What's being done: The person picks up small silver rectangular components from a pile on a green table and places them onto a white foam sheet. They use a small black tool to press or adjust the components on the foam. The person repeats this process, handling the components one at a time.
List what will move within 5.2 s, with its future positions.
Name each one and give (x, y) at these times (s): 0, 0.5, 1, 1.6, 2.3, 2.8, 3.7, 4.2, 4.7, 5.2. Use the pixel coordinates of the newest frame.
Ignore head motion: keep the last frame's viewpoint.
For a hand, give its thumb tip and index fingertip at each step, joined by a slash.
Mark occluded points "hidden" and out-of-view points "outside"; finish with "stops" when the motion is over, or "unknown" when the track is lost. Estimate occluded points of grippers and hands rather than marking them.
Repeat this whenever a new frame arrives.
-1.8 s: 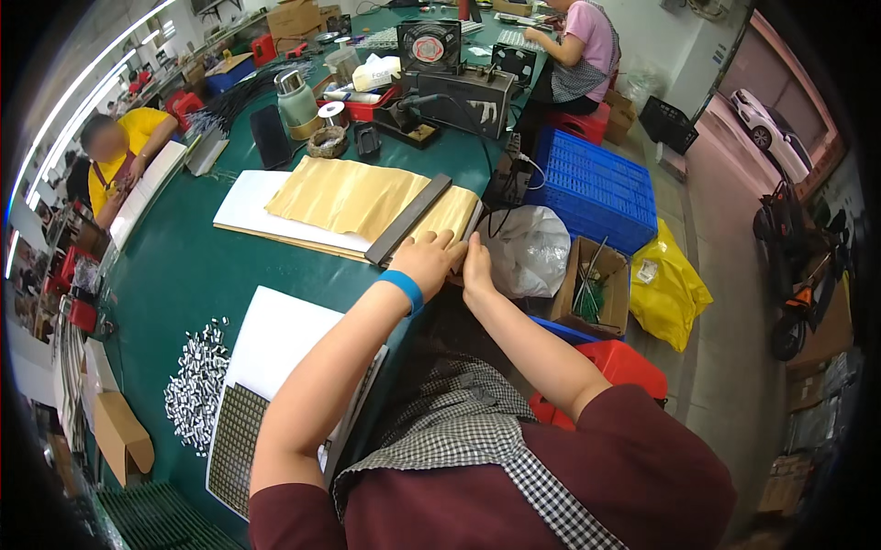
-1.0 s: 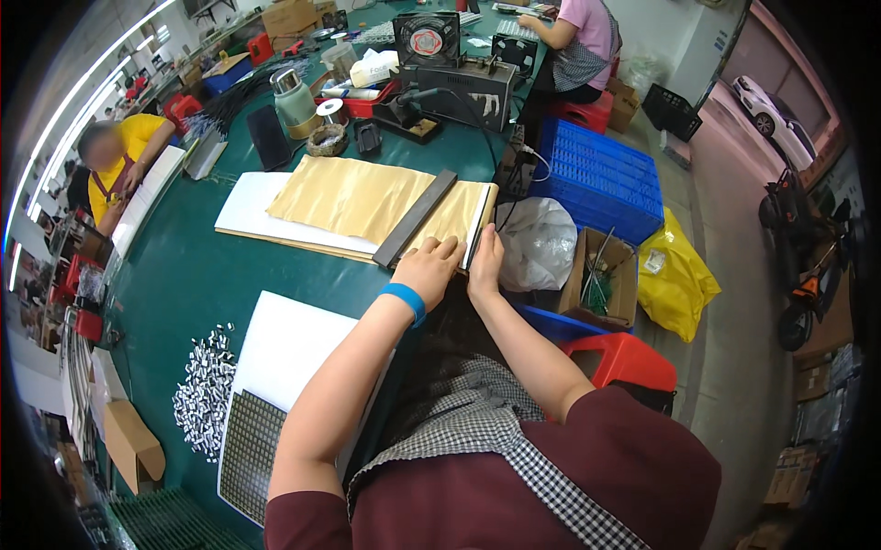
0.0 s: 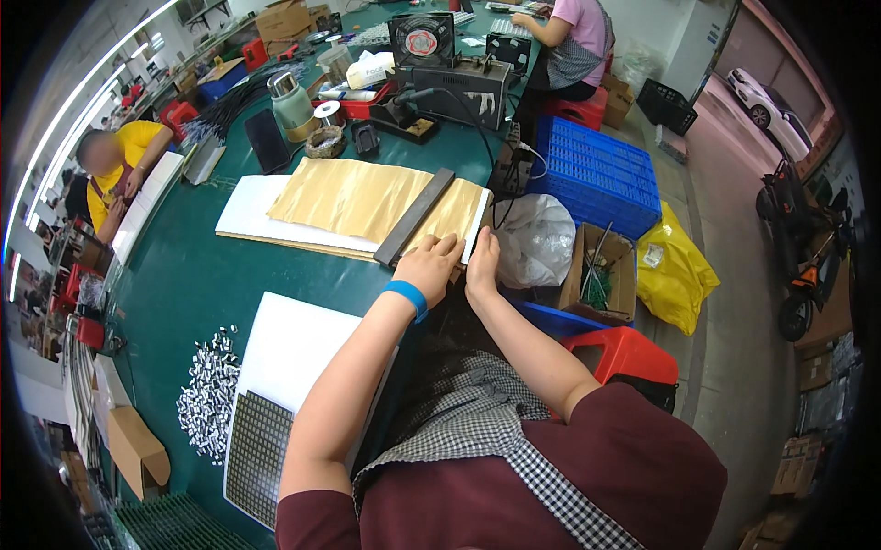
black foam strip with white backing: (476, 225) (476, 226) (490, 243) (448, 294) (318, 333) (305, 382) (313, 393) (305, 376) (304, 370) (305, 367)
left hand: (442, 273)/(461, 242) (443, 272)/(460, 242) (447, 275)/(463, 245) (296, 332)/(286, 297) (311, 421)/(313, 426) (287, 411)/(290, 401) (304, 407)/(303, 400) (284, 425)/(271, 407) (303, 419)/(298, 417) (297, 421)/(293, 419)
right hand: (487, 227)/(470, 232) (484, 230)/(469, 233) (498, 236)/(485, 245) (438, 265)/(423, 279) (301, 314)/(300, 333) (309, 392)/(291, 383) (314, 398)/(296, 395) (309, 382)/(298, 377) (307, 374)/(296, 369) (309, 372)/(300, 365)

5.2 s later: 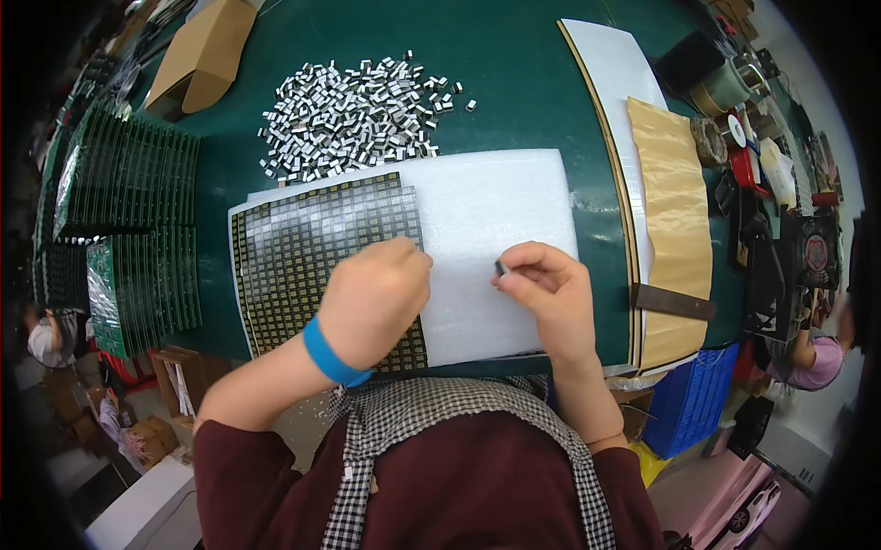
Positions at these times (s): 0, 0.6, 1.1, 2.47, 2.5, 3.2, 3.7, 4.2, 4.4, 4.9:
black foam strip with white backing: (502, 272) (485, 298) (482, 308) (483, 291) (483, 291) (496, 280) (490, 295) (489, 306) (475, 305) (499, 289)
small silver-black component: hidden hidden hidden hidden hidden hidden (451, 280) (458, 285) (450, 291) (360, 195)
left hand: (416, 280)/(415, 274) (442, 294)/(451, 285) (433, 300)/(442, 280) (448, 282)/(454, 274) (448, 283)/(454, 275) (411, 275)/(416, 256) (444, 274)/(447, 265) (456, 294)/(459, 284) (445, 304)/(452, 287) (408, 272)/(415, 251)
right hand: (501, 284)/(500, 259) (465, 309)/(468, 288) (462, 311)/(462, 289) (469, 298)/(473, 276) (469, 298)/(472, 277) (485, 278)/(480, 258) (466, 303)/(479, 279) (463, 303)/(471, 283) (455, 309)/(463, 287) (490, 274)/(484, 264)

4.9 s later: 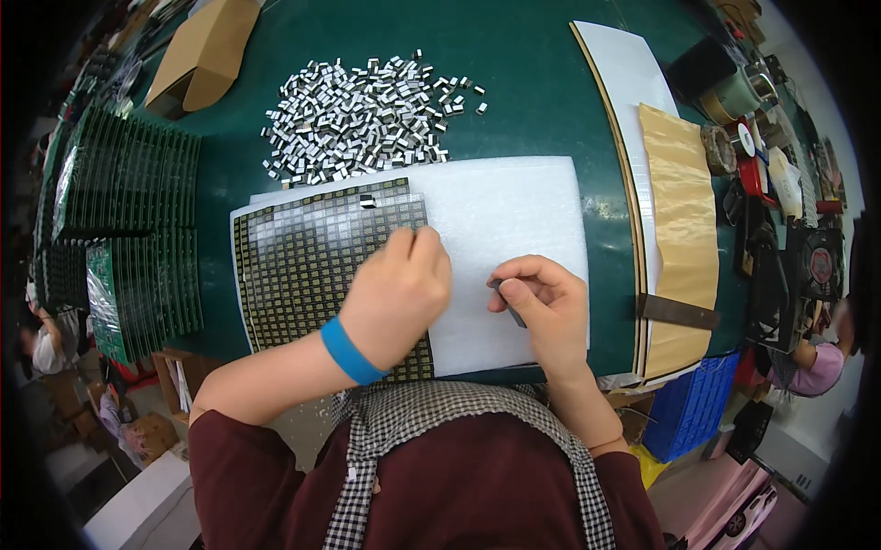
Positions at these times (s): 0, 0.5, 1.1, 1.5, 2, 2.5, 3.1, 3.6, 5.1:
black foam strip with white backing: (508, 300) (504, 290) (497, 300) (482, 318) (503, 293) (501, 298) (496, 321) stops
small silver-black component: hidden (445, 256) (471, 293) (460, 307) hidden hidden hidden hidden hidden
left hand: (414, 279)/(422, 259) (437, 267)/(438, 255) (460, 287)/(468, 276) (452, 311)/(462, 294) (363, 211)/(362, 166) (399, 227)/(417, 192) (464, 325)/(482, 230) (466, 318)/(481, 257) (464, 313)/(459, 299)
right hand: (500, 285)/(493, 274) (491, 298)/(495, 270) (480, 304)/(489, 275) (472, 317)/(468, 293) (499, 283)/(491, 268) (492, 284)/(483, 271) (481, 331)/(467, 306) (483, 321)/(481, 297) (480, 320)/(478, 297)

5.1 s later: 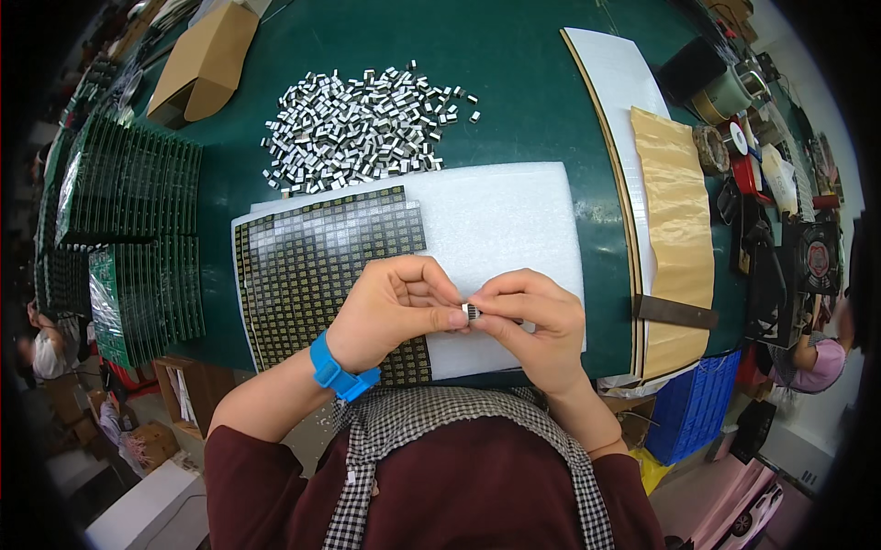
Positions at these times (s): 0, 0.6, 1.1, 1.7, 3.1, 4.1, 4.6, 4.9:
black foam strip with white backing: (493, 316) (516, 296) (512, 305) (500, 317) (495, 301) (492, 304) (490, 310) (482, 311)
small silver-black component: hidden hidden (458, 285) (481, 315) hidden hidden hidden hidden
left hand: (459, 316)/(455, 302) (411, 271)/(417, 257) (444, 276)/(457, 236) (469, 308)/(481, 265) (420, 260)/(419, 245) (460, 297)/(465, 289) (465, 304)/(472, 287) (436, 307)/(458, 290)
right hand: (476, 323)/(473, 299) (510, 283)/(499, 269) (488, 316)/(508, 279) (471, 332)/(495, 288) (498, 304)/(488, 270) (484, 310)/(499, 259) (483, 312)/(476, 275) (477, 315)/(473, 282)

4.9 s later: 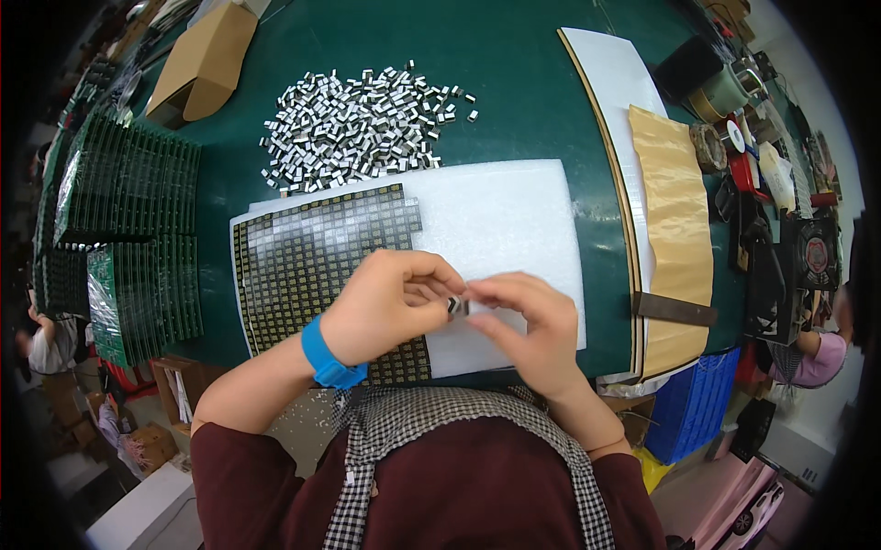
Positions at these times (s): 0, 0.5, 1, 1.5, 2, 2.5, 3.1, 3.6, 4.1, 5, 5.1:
black foam strip with white backing: (482, 308) (493, 284) (488, 284) (485, 309) (463, 322) (495, 275) (492, 294) (490, 301) (474, 307) (499, 273) (495, 271)
small silver-black component: hidden hidden hidden hidden hidden hidden (472, 290) (476, 298) (464, 306) hidden hidden
left hand: (436, 305)/(458, 288) (420, 249)/(416, 237) (423, 265)/(418, 253) (450, 304)/(458, 294) (451, 319)/(455, 304) (406, 239)/(414, 212) (461, 285)/(468, 275) (464, 292)/(473, 276) (446, 307)/(469, 273) (413, 233)/(416, 222) (413, 233)/(416, 224)
right hand: (477, 313)/(473, 279) (496, 291)/(489, 270) (487, 297)/(493, 256) (479, 315)/(489, 278) (472, 321)/(465, 295) (492, 286)/(493, 269) (485, 302)/(502, 266) (481, 307)/(501, 268) (467, 316)/(474, 278) (503, 280)/(497, 259) (499, 282)/(499, 255)

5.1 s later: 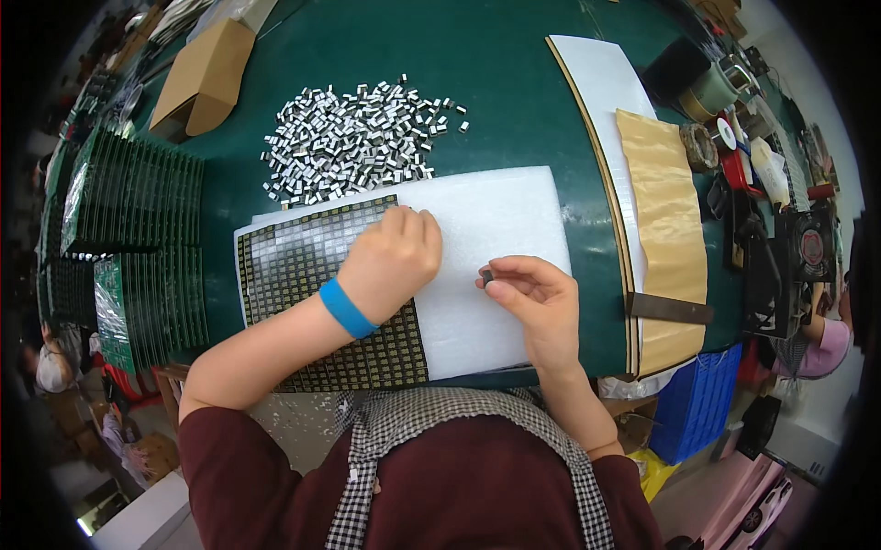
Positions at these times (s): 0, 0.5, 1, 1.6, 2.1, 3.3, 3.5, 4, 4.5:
black foam strip with white backing: (487, 276) (476, 296) (475, 301) (475, 305) (465, 310) (478, 297) (477, 297) (472, 303) (477, 289)
left hand: (409, 242)/(411, 233) (450, 288)/(460, 269) (453, 290)/(460, 266) (454, 298)/(460, 272) (425, 293)/(449, 257) (457, 290)/(465, 282) (457, 290)/(465, 285) (457, 303)/(463, 291) (381, 192)/(395, 163)
right hand: (490, 287)/(491, 261) (475, 304)/(488, 266) (473, 307)/(485, 267) (472, 312)/(483, 271) (470, 315)/(467, 288) (478, 303)/(495, 268) (477, 304)/(493, 267) (474, 304)/(476, 273) (475, 299)/(479, 271)

